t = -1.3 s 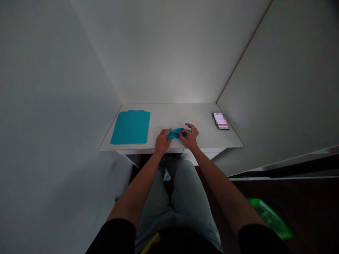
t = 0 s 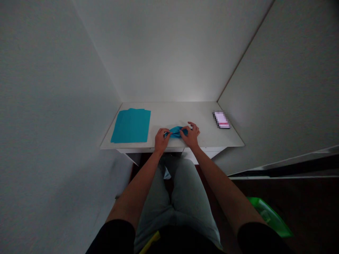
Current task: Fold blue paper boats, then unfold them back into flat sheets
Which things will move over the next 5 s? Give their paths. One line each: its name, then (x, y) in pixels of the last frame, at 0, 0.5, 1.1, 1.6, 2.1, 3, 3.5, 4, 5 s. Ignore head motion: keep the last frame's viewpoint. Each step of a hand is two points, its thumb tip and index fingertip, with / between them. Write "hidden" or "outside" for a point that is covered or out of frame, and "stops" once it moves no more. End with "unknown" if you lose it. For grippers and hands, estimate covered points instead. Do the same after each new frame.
left hand: (171, 132)/(170, 133) (167, 128)/(164, 128) (161, 126)/(161, 128) (177, 143)/(174, 141) (174, 135)/(173, 131) (170, 132)/(167, 131) (172, 133)/(168, 129) (173, 128)/(168, 124) (173, 127)/(172, 128)

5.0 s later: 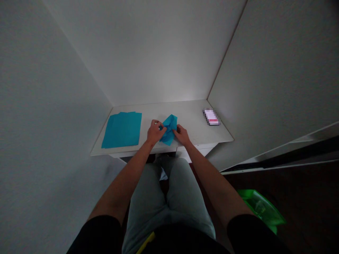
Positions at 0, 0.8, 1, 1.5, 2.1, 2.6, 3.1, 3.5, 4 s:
blue paper boat / sheet: (169, 130) (170, 128) (170, 128) (166, 127) (161, 127) (161, 132) (166, 136) (170, 137) (174, 133)
left hand: (164, 128)/(163, 128) (156, 125)/(155, 126) (162, 128)/(159, 125) (154, 126)/(155, 129) (142, 125)/(143, 127) (163, 135)/(158, 130) (165, 144)/(165, 135) stops
right hand: (173, 130)/(173, 130) (176, 126)/(175, 125) (176, 126)/(175, 126) (176, 126)/(176, 127) (177, 125)/(178, 126) (179, 126)/(183, 122) (174, 142)/(172, 135) (170, 131)/(172, 125) (174, 125)/(177, 118)

